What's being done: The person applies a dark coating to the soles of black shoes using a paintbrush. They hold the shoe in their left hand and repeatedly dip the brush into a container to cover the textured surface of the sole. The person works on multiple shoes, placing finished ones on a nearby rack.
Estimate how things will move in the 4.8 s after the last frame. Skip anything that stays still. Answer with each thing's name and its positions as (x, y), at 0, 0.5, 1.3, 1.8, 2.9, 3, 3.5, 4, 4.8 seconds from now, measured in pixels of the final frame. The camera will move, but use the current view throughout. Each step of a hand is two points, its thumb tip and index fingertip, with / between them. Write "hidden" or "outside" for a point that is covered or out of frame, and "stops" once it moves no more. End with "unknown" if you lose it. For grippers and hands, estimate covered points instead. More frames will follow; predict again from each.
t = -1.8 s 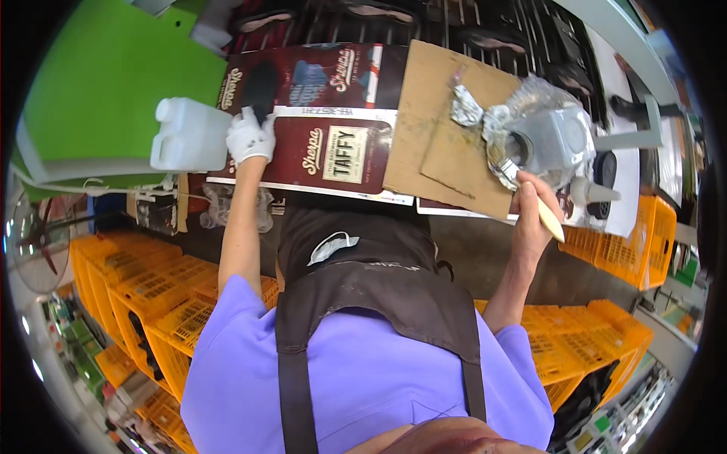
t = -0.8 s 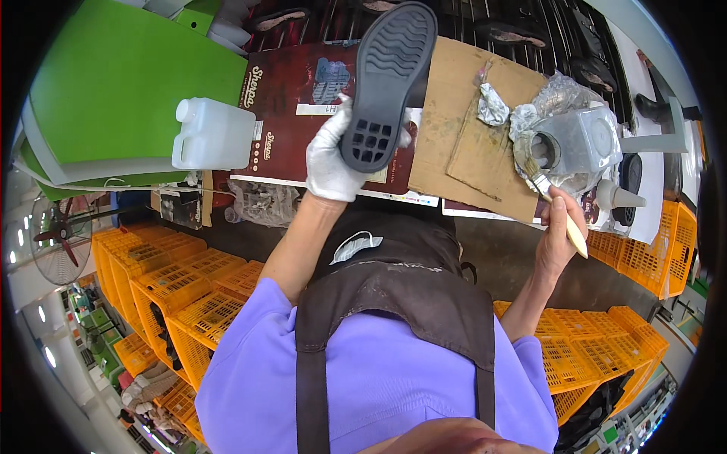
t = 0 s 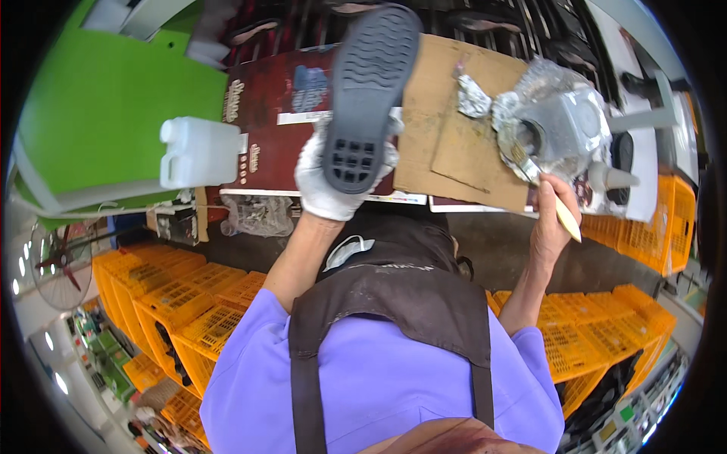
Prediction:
black rubber shoe sole: (368, 98) (374, 141) (383, 143) (387, 117) (421, 141) (419, 139) (416, 142) (418, 140) (424, 155)
wooden-handled paintbrush: (546, 191) (546, 149) (561, 157) (567, 168) (466, 178) (452, 179) (504, 158) (462, 174) (440, 167)
left hand: (315, 119)/(368, 105) (396, 184)/(398, 121) (422, 182)/(409, 123) (428, 156)/(413, 96) (464, 168)/(449, 110) (456, 176)/(446, 127) (471, 154)/(451, 104) (457, 168)/(446, 126) (463, 186)/(458, 184)
right hand: (544, 184)/(541, 177) (538, 141)/(538, 141) (544, 143)/(543, 155) (554, 171)/(550, 164) (455, 178)/(455, 158) (432, 184)/(437, 165) (504, 153)/(500, 137) (457, 168)/(452, 151) (428, 166)/(417, 154)

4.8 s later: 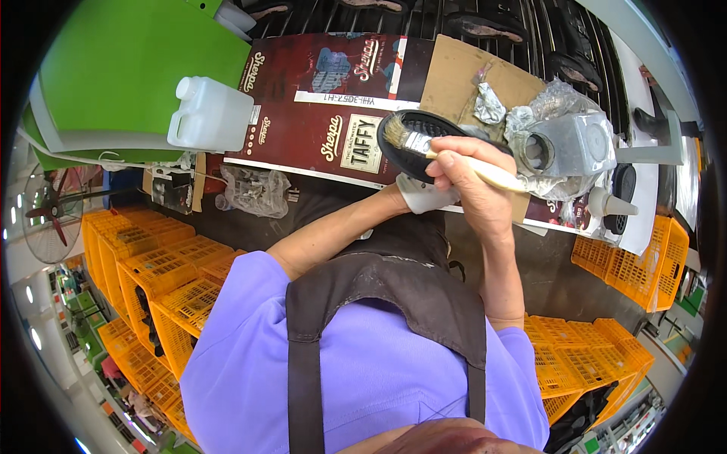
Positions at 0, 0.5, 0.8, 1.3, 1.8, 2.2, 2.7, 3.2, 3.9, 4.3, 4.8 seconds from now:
black rubber shoe sole: (437, 148) (442, 176) (432, 177) (416, 154) (404, 135) (412, 142) (405, 140) (391, 128) (416, 169) (419, 192) (415, 194)
wooden-handled paintbrush: (454, 159) (471, 134) (468, 137) (471, 122) (473, 148) (485, 129) (449, 149) (428, 167) (439, 189) (443, 194) (466, 200)
left hand: (470, 186)/(464, 183) (443, 237)/(461, 211) (412, 229)/(435, 211) (399, 161)/(424, 162) (365, 129)/(406, 136) (377, 135)/(415, 143) (365, 127)/(404, 133) (359, 108)/(399, 107) (399, 135)/(424, 153) (397, 217)/(430, 178) (422, 173)/(433, 179)
right hand: (443, 156)/(434, 144) (462, 135)/(452, 130) (457, 137)/(448, 132) (468, 115)/(457, 109) (482, 140)/(464, 135) (482, 122)/(474, 112) (443, 141)/(432, 136) (419, 161)/(411, 154) (436, 190)/(421, 183) (445, 212)/(431, 196) (469, 218)/(453, 209)

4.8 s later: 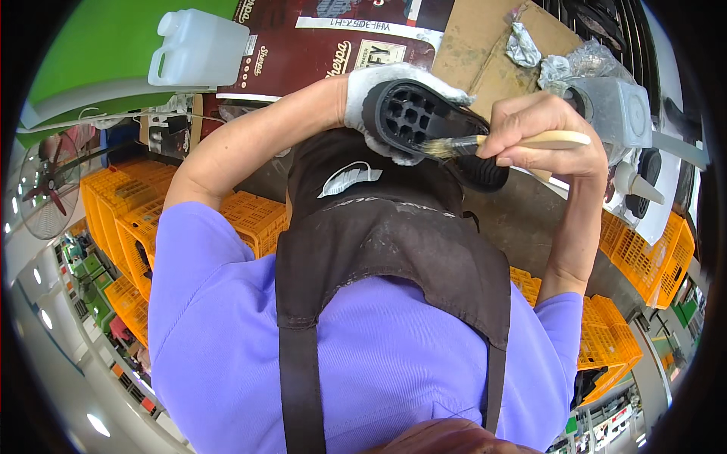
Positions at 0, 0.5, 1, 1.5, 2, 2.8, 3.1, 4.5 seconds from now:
black rubber shoe sole: (437, 131) (370, 46) (420, 79) (422, 91) (426, 119) (405, 65) (412, 85) (416, 83)
wooden-handled paintbrush: (504, 143) (576, 125) (481, 130) (458, 112) (467, 87) (440, 133) (494, 73) (488, 105)
left hand: (448, 105)/(458, 116) (449, 63)/(436, 4) (472, 111)/(464, 61) (458, 138)/(458, 126) (434, 186)/(462, 150) (352, 41)/(415, 57) (364, 56)/(420, 73) (397, 89)/(415, 83)
right hand: (506, 165)/(487, 152) (612, 155)/(575, 110) (457, 127)/(464, 111) (437, 109)/(422, 87) (449, 97)/(439, 95) (432, 148)/(418, 129) (484, 79)/(474, 61) (474, 87)/(466, 103)

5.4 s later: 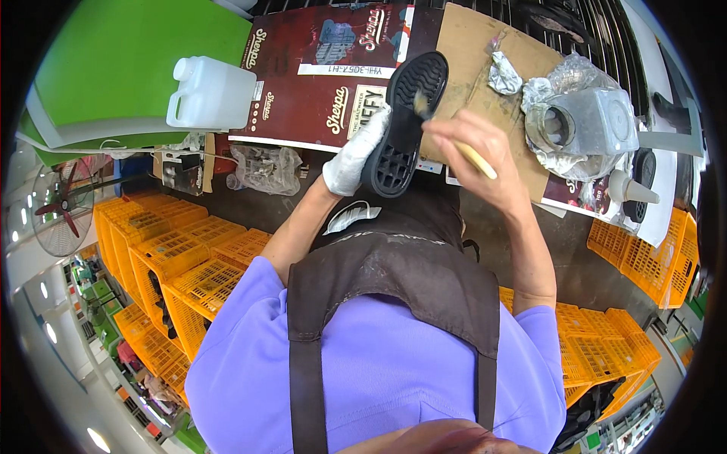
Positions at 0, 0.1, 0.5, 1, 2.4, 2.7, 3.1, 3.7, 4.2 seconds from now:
black rubber shoe sole: (403, 125) (400, 122) (391, 106) (404, 124) (404, 132) (407, 118) (426, 91) hidden hidden
wooden-handled paintbrush: (456, 137) (463, 145) (429, 185) (473, 65) (481, 111) (443, 150) (542, 142) (591, 186) (593, 158)
left hand: (373, 110)/(403, 107) (372, 109)/(402, 104) (364, 95)/(403, 96) (381, 132)/(398, 129) (361, 101)/(412, 113) (379, 103)/(410, 97) (389, 85)/(432, 92) unknown
right hand: (442, 140)/(436, 131) (448, 144)/(441, 136) (415, 185)/(410, 174) (458, 64)/(455, 60) (472, 118)/(461, 103) (433, 159)/(425, 148) (528, 144)/(522, 133) (596, 187)/(592, 173) (596, 157)/(596, 152)

